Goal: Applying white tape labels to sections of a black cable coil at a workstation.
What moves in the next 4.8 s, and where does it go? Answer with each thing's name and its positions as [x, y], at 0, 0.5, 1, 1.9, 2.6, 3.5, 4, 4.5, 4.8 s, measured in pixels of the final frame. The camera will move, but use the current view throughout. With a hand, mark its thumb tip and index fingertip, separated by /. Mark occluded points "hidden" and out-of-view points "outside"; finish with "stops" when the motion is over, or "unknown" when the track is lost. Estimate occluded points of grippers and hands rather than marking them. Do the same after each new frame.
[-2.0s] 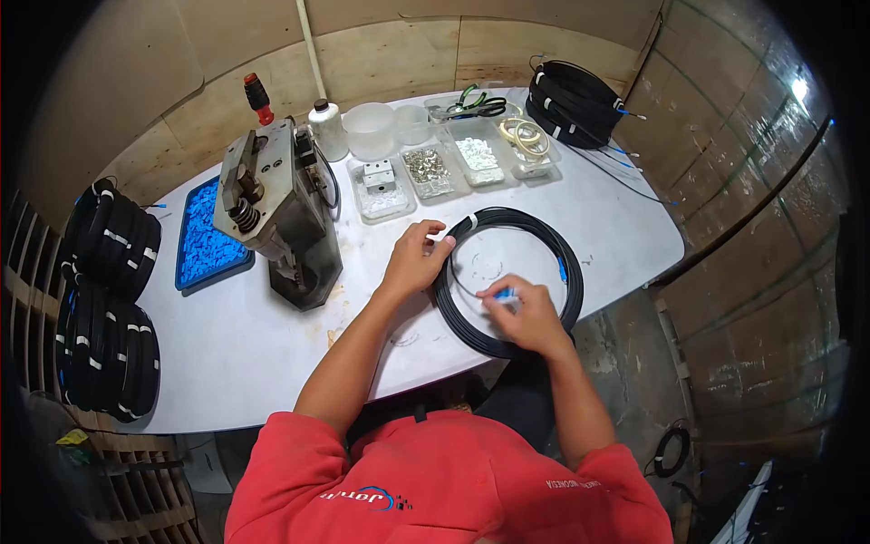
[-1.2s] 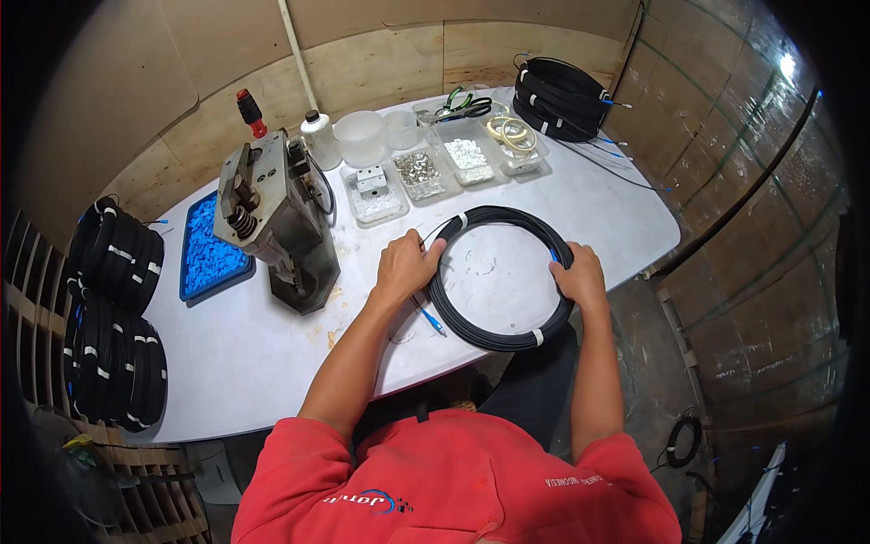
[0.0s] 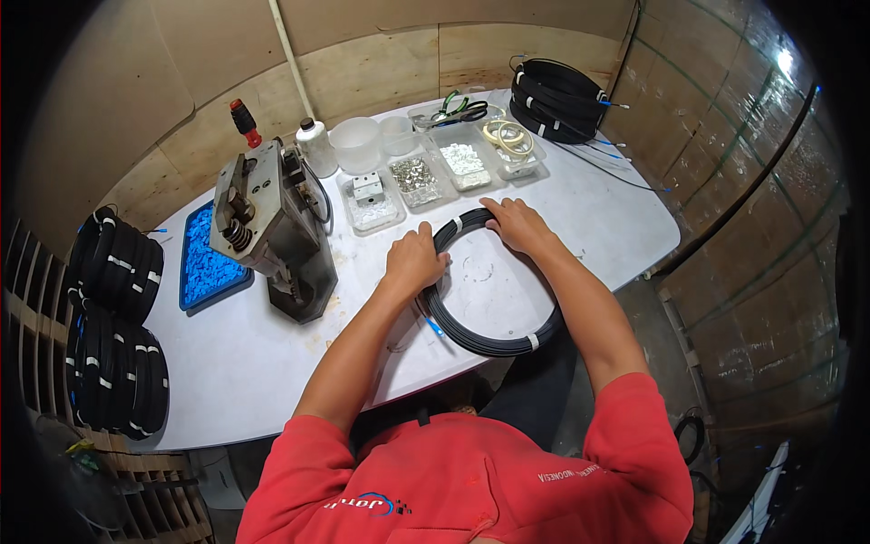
black cable coil with blue connectors: [492, 282] [470, 229] [465, 208] [463, 210] [463, 205] [444, 209] stops
left hand: [441, 251]/[424, 236] [444, 174]/[424, 156] [454, 156]/[444, 141] [450, 181]/[432, 155] [412, 182]/[426, 146] [437, 168]/[434, 152] [443, 168]/[430, 151] [432, 168]/[419, 156] [431, 164]/[419, 154]
right hand: [488, 226]/[481, 203] [520, 173]/[522, 148] [517, 167]/[512, 141] [509, 190]/[515, 161] [514, 178]/[509, 164] [482, 181]/[489, 168] [480, 166]/[486, 141] [487, 182]/[488, 145] [487, 172]/[475, 126]

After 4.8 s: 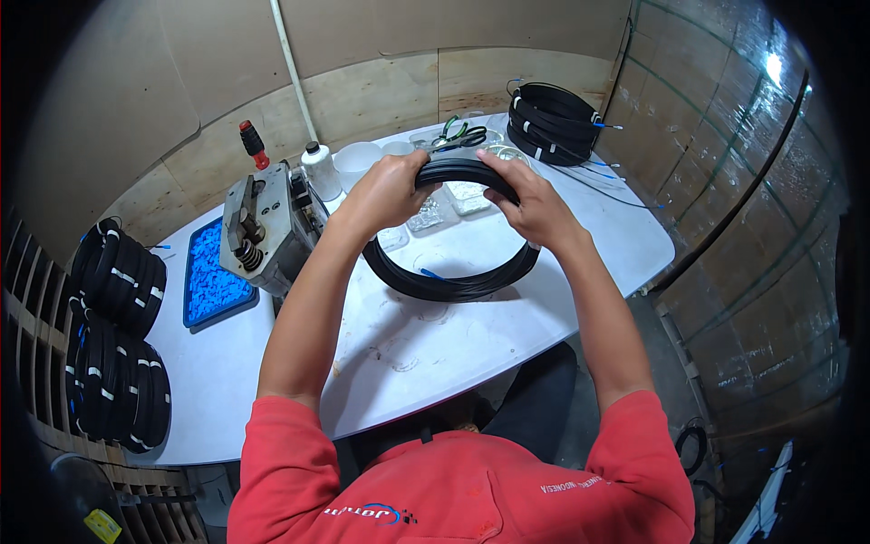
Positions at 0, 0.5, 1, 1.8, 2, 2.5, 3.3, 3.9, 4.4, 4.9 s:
black cable coil with blue connectors: [451, 230] [455, 230] [451, 233] [453, 232] [449, 231] [465, 244] [477, 244] [466, 241] stops
white tape roll: [503, 154] [503, 154] [503, 154] [503, 154] [503, 154] [503, 154] [497, 146] [483, 170] stops
left hand: [436, 189]/[424, 178] [434, 179]/[427, 163] [434, 190]/[424, 176] [453, 193]/[436, 180] [447, 192]/[430, 182] [446, 217]/[442, 199] [443, 238]/[464, 201] [450, 212]/[451, 176] [449, 214]/[450, 183] [451, 212]/[449, 187]
right hand: [489, 196]/[478, 151] [491, 187]/[480, 154] [486, 205]/[486, 183] [486, 201]/[493, 184] [481, 200]/[486, 183] [556, 165]/[547, 162] [498, 158]/[496, 164] [484, 176]/[477, 180] [494, 190]/[478, 176] [485, 199]/[488, 179]

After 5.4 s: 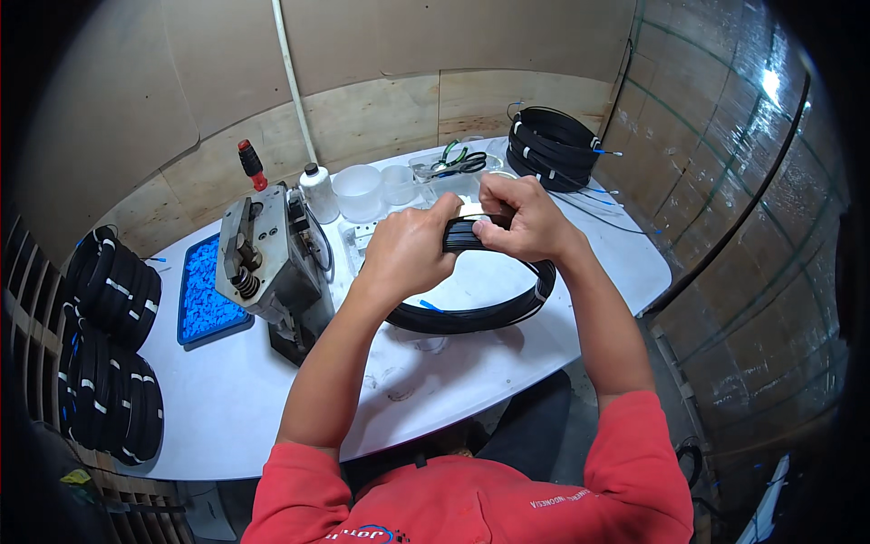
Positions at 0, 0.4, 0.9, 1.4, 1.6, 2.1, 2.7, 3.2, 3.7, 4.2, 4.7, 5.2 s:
white tape roll: [478, 214] [477, 210] [475, 209] [482, 206] [482, 207] [480, 208] [479, 206] [488, 181] [523, 182] [502, 217] [503, 233] [504, 238]
left hand: [450, 243]/[450, 216] [444, 242]/[446, 213] [443, 241]/[446, 213] [444, 239]/[446, 213] [444, 239]/[446, 213] [444, 239]/[448, 212] [442, 235]/[444, 208] [444, 232]/[438, 186] [456, 231]/[450, 185] [450, 231]/[442, 182] [454, 233]/[454, 188] [451, 225]/[462, 195]
right hand: [480, 229]/[496, 208] [481, 225]/[496, 208] [490, 211]/[485, 207] [510, 185]/[490, 170] [493, 182]/[480, 178] [503, 195]/[479, 180] [545, 179]/[527, 150] [516, 177]/[502, 172] [514, 140]/[519, 120] [480, 177]/[485, 160] [477, 200]/[486, 181] [477, 203]/[490, 183]

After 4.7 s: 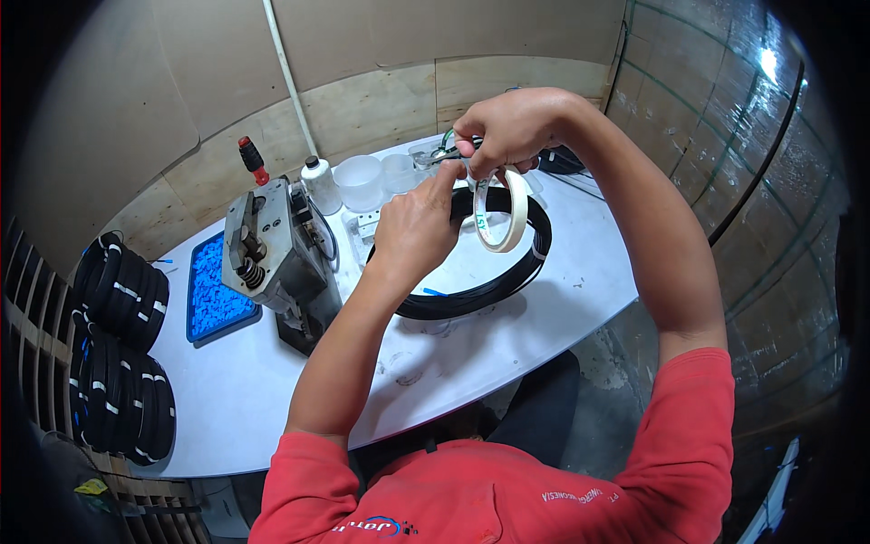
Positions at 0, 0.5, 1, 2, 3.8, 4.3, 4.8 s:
white tape roll: [500, 209] [502, 214] [503, 217] [491, 207] [487, 227] [492, 234] [476, 257]
left hand: [455, 215]/[453, 171] [452, 207]/[461, 178] [451, 212]/[463, 190] [447, 218]/[445, 170] [449, 216]/[447, 169] [446, 211]/[445, 188] [456, 215]/[452, 193]
right hand: [475, 180]/[483, 161] [476, 184]/[488, 164] [480, 183]/[492, 168] [465, 172]/[475, 184] [469, 183]/[487, 197] [470, 191]/[476, 194] [477, 244]/[484, 233]

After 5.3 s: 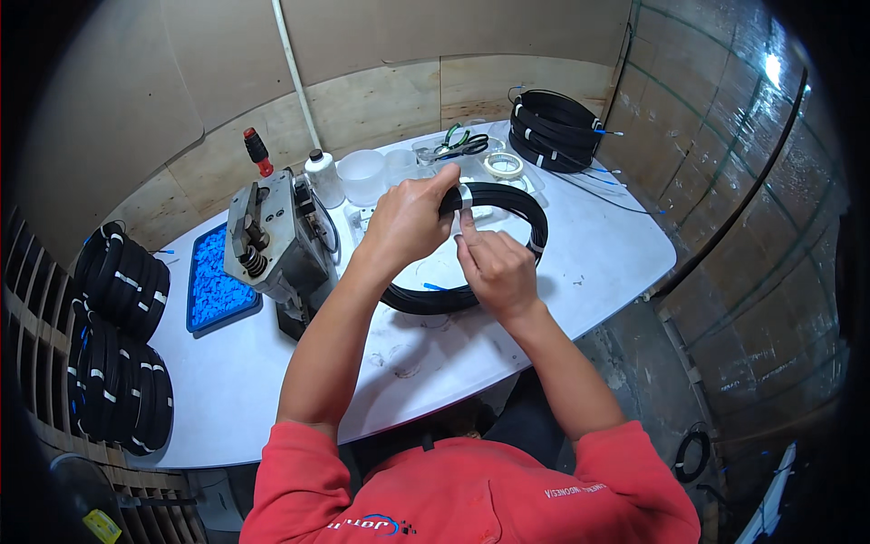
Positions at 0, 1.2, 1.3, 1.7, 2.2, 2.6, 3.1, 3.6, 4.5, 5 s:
white tape roll: [461, 242] [456, 237] [461, 240] [454, 232] [474, 181] [459, 156] [460, 143] [466, 241] [487, 267] [484, 269]
left hand: [448, 213]/[447, 187] [462, 214]/[435, 188] [463, 213]/[436, 186] [463, 213]/[441, 185] [477, 221]/[452, 183] [472, 217]/[443, 187] [470, 216]/[443, 186] [454, 212]/[443, 190] [449, 215]/[444, 189] [457, 214]/[448, 196]
right hand: [463, 244]/[462, 216] [501, 231]/[477, 181] [494, 224]/[478, 180] [488, 209]/[481, 188] [455, 172]/[446, 175] [459, 150]/[454, 128] [465, 135]/[461, 113] [461, 315]/[474, 280] [473, 224]/[461, 239] [470, 218]/[462, 236]

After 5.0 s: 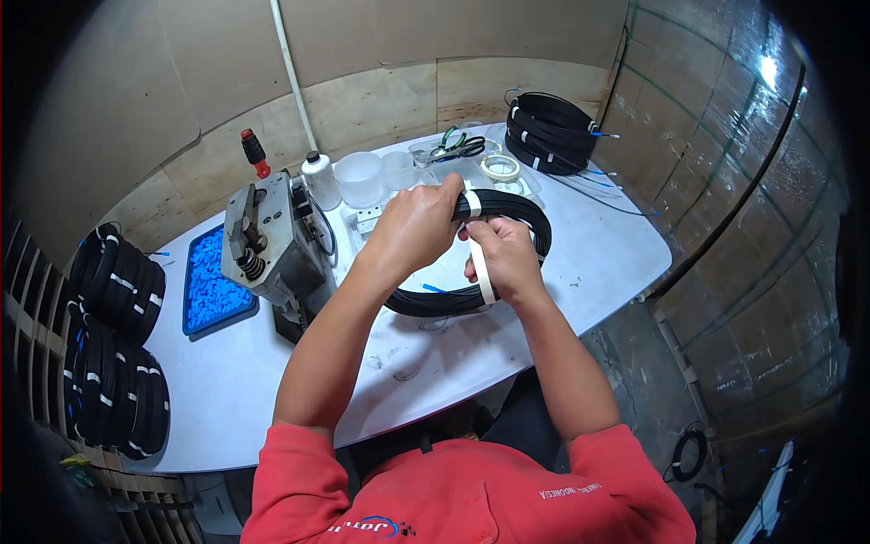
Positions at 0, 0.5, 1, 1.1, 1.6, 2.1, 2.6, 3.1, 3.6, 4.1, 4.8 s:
black cable coil with blue connectors: [461, 253] [458, 248] [457, 247] [455, 247] [454, 246] [468, 240] [458, 243] [448, 241] [440, 240] [446, 238] [450, 238]
white tape roll: [481, 271] [481, 247] [534, 166] [509, 171] [504, 164] stops
left hand: [453, 216]/[445, 198] [466, 219]/[445, 192] [437, 218]/[450, 191] [434, 210]/[451, 182] [433, 212]/[437, 186] [414, 236]/[403, 228] [448, 217]/[437, 194] [390, 240]/[379, 246] [436, 213]/[417, 199] [439, 213]/[420, 199] [447, 210]/[420, 197]
right hand: [467, 220]/[459, 238] [470, 244]/[472, 248] [506, 214]/[511, 175] [498, 221]/[498, 181] [491, 217]/[496, 191] [525, 218]/[533, 205] [498, 211]/[508, 194] [504, 223]/[513, 220] [476, 207]/[480, 183] [469, 199]/[470, 179] [469, 210]/[475, 183]

